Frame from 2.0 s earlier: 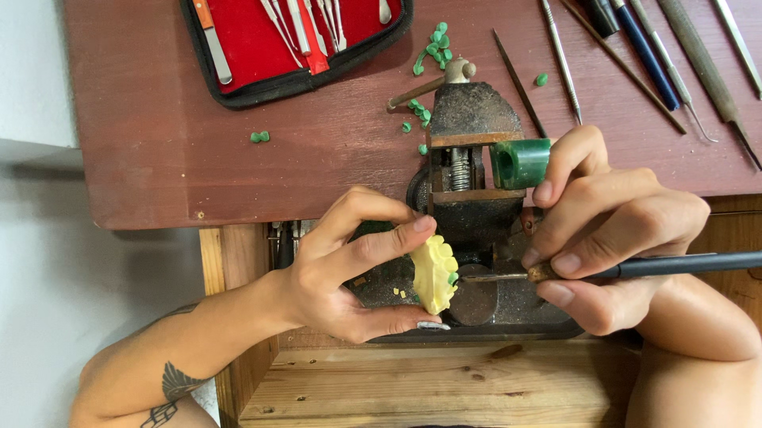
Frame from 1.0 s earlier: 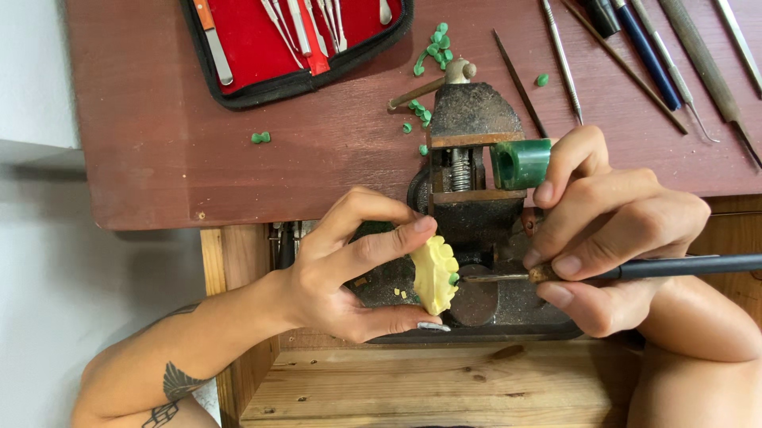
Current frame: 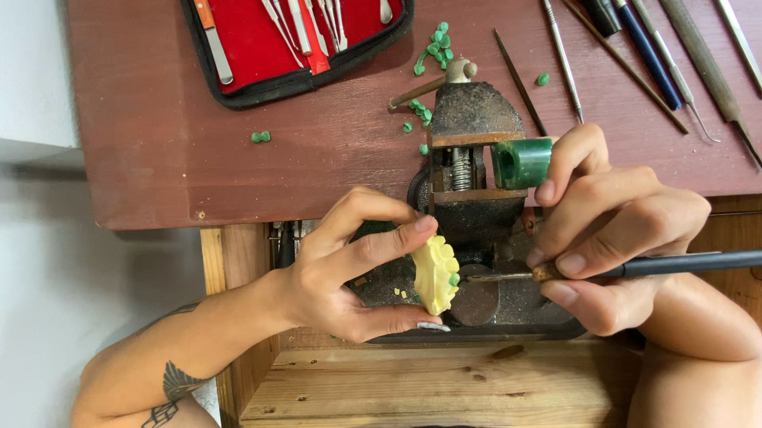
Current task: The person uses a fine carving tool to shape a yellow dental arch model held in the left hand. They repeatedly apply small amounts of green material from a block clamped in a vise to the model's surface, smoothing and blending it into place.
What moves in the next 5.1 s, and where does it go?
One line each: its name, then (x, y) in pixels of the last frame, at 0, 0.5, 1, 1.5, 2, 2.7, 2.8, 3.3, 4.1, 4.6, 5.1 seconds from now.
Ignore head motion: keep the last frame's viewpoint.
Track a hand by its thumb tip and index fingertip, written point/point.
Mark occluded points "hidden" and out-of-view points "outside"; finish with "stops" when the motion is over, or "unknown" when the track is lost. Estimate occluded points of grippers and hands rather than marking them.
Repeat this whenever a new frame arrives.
yellow dental arch model: (435, 273) (435, 273) (436, 273) (431, 254) (431, 252) (431, 246) (432, 246) (432, 245) (430, 246) (414, 256) (404, 267)
dark-handled wax carving pen: (636, 266) (636, 266) (655, 250) (702, 142) stops
left hand: (434, 324)/(428, 227) (435, 322)/(426, 227) (435, 322)/(427, 226) (426, 287)/(419, 225) (426, 275)/(419, 228) (424, 274)/(422, 216) (424, 274)/(422, 216) (424, 273)/(422, 209) (423, 273)/(420, 211) (417, 262)/(397, 226) (395, 275)/(380, 240)
right hand: (549, 283)/(581, 272) (547, 283)/(579, 272) (563, 276)/(598, 261) (648, 162)/(666, 128) (640, 161)/(661, 127) stops

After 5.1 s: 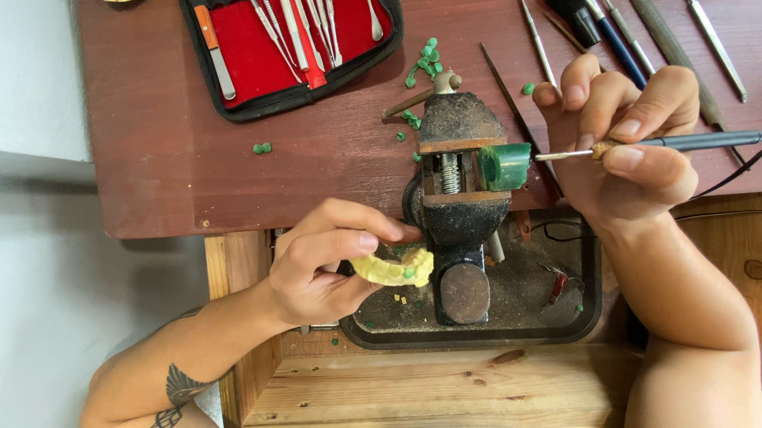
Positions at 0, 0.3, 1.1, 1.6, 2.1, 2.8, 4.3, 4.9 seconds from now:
yellow dental arch model: (394, 269) (397, 273) (430, 286) (419, 285) stops
dark-handled wax carving pen: (668, 144) (666, 196) (622, 269) (604, 283) (593, 285) (589, 285) (596, 282) (596, 280)
left hand: (386, 277)/(371, 243) (378, 292)/(390, 258) (410, 327)/(419, 292) (431, 327)/(424, 254) stops
right hand: (616, 163)/(634, 135) (617, 210)/(641, 178) (551, 290)/(575, 264) (527, 300)/(544, 288) (524, 300)/(541, 290) (519, 299)/(540, 292) (523, 293)/(546, 288) (523, 294)/(547, 286)

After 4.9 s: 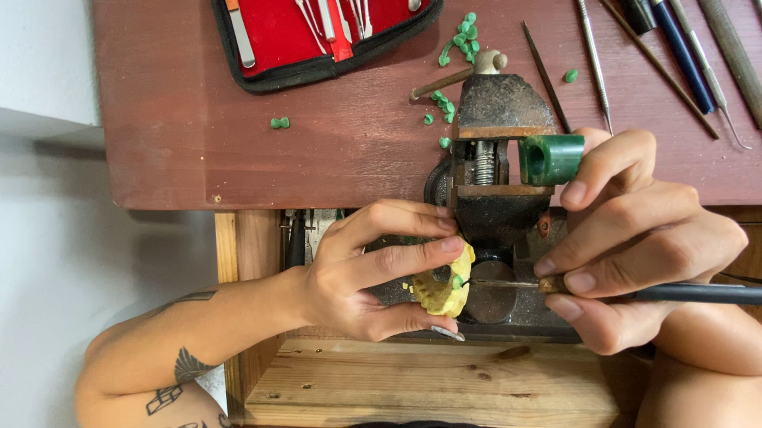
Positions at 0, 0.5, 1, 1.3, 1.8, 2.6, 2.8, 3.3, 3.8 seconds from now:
yellow dental arch model: (443, 282) (440, 278) (398, 257) (396, 254) (421, 258) (446, 257) (446, 255) (448, 258) (451, 259)
dark-handled wax carving pen: (645, 291) (701, 257) (739, 142) (739, 141) (737, 139) (739, 139) stops
left hand: (454, 328)/(451, 248) (449, 327)/(443, 244) (361, 256)/(399, 233) (433, 315)/(400, 213) (429, 286)/(409, 229) (443, 301)/(447, 218) (446, 298)/(443, 216) (451, 307)/(445, 219) (453, 308)/(444, 219)
right hand: (559, 299)/(586, 293) (600, 285)/(634, 263) (678, 162)/(701, 128) (677, 159)/(699, 125) stops

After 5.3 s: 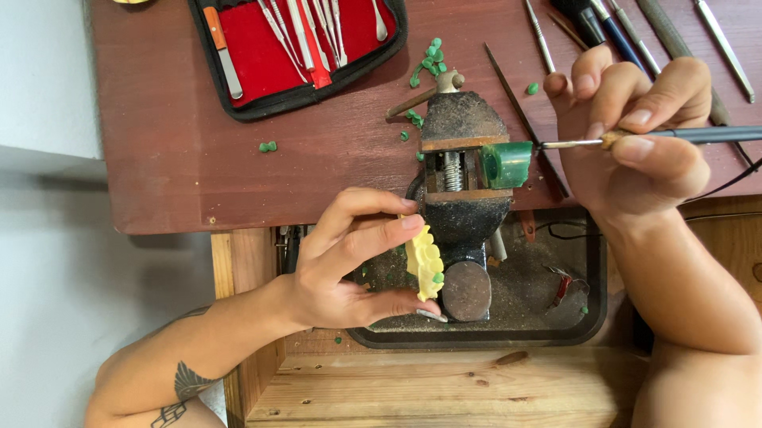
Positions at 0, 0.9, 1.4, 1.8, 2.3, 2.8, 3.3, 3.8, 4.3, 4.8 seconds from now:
yellow dental arch model: (424, 262) (429, 277) stops
dark-handled wax carving pen: (679, 136) (609, 275) (606, 275) (604, 274) (605, 274) (607, 272) stops
left hand: (434, 311)/(413, 225) (436, 332)/(423, 235) (439, 332)/(423, 235) (437, 329)/(425, 233) stops
right hand: (622, 155)/(643, 126) (536, 286)/(558, 275) (532, 289)/(557, 278) (530, 287)/(555, 277) (530, 286)/(552, 278) (535, 287)/(555, 276) (542, 283)/(559, 272) (536, 286)/(558, 275) (538, 285)/(554, 274) (537, 279)/(556, 271)

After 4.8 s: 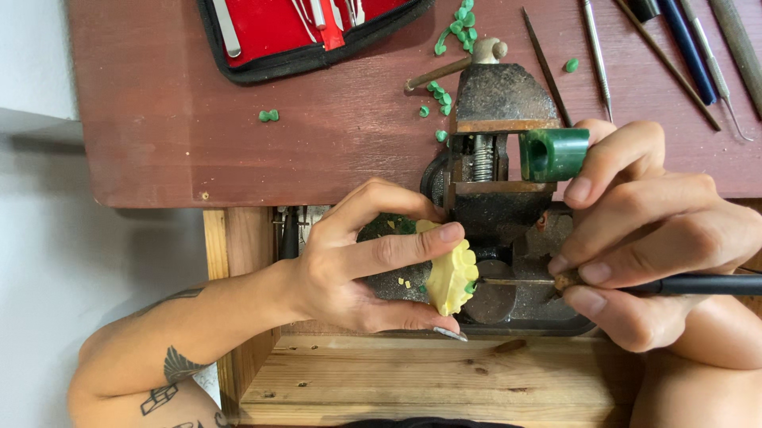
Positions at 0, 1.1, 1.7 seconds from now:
dark-handled wax carving pen: (666, 284) (758, 149) (754, 131)
left hand: (452, 329)/(451, 236) (452, 344)/(441, 235) (452, 319)/(442, 217)
right hand: (574, 287)/(598, 281) (709, 176)/(734, 134) (687, 151)/(711, 116)

